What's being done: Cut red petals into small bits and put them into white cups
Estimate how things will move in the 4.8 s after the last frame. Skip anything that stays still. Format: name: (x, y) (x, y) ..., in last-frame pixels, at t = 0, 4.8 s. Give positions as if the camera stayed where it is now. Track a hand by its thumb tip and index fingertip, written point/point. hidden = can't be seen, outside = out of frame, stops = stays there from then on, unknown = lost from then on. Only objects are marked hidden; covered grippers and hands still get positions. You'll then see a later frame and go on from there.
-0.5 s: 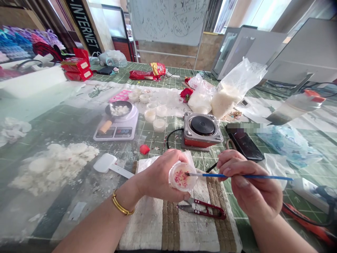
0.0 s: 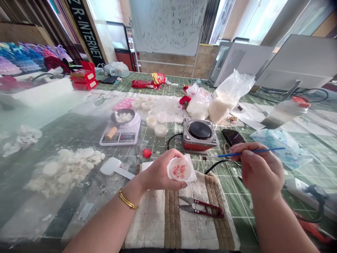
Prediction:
thin blue paintbrush: (252, 152) (217, 175)
left hand: (187, 187)/(184, 161) (147, 103)/(145, 100)

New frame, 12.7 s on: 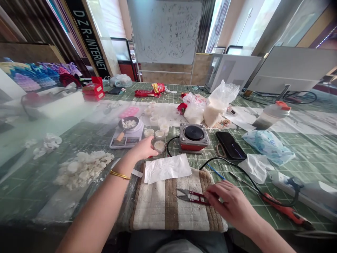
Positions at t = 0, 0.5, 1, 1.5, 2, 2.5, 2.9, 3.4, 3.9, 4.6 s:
red petal: (150, 154) (150, 153) (151, 148) (177, 159) (178, 161) (180, 161) (180, 164) (182, 163) (181, 159) (183, 158)
red-handled thread snips: (194, 197) (190, 197) (190, 199) (200, 154) (191, 159) (193, 157) (191, 164) (191, 161) (192, 162) (196, 156)
right hand: (209, 195)/(207, 196) (199, 206)/(191, 196) (201, 203)/(198, 200) (191, 159)/(193, 158) (181, 161)/(183, 163) (182, 160)/(184, 161) (186, 166)/(182, 164) (184, 164)/(184, 163) (188, 165)/(184, 162) (186, 159)/(186, 159)

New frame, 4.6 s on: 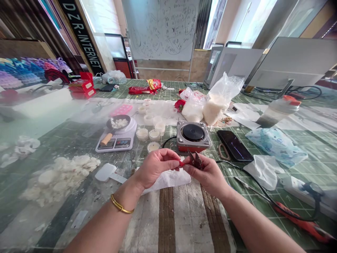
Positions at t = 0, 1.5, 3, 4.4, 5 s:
red petal: (181, 164) (175, 171) (170, 169) stops
red-handled thread snips: (196, 162) (188, 171) (182, 175) stops
left hand: (181, 164)/(180, 160) (175, 173)/(172, 169) (172, 172)/(171, 170) (171, 170)/(169, 168) (169, 170)/(168, 168)
right hand: (184, 166)/(184, 166) (179, 173)/(180, 171) (175, 182)/(182, 182) (174, 177)/(181, 179) (175, 177)/(181, 181)

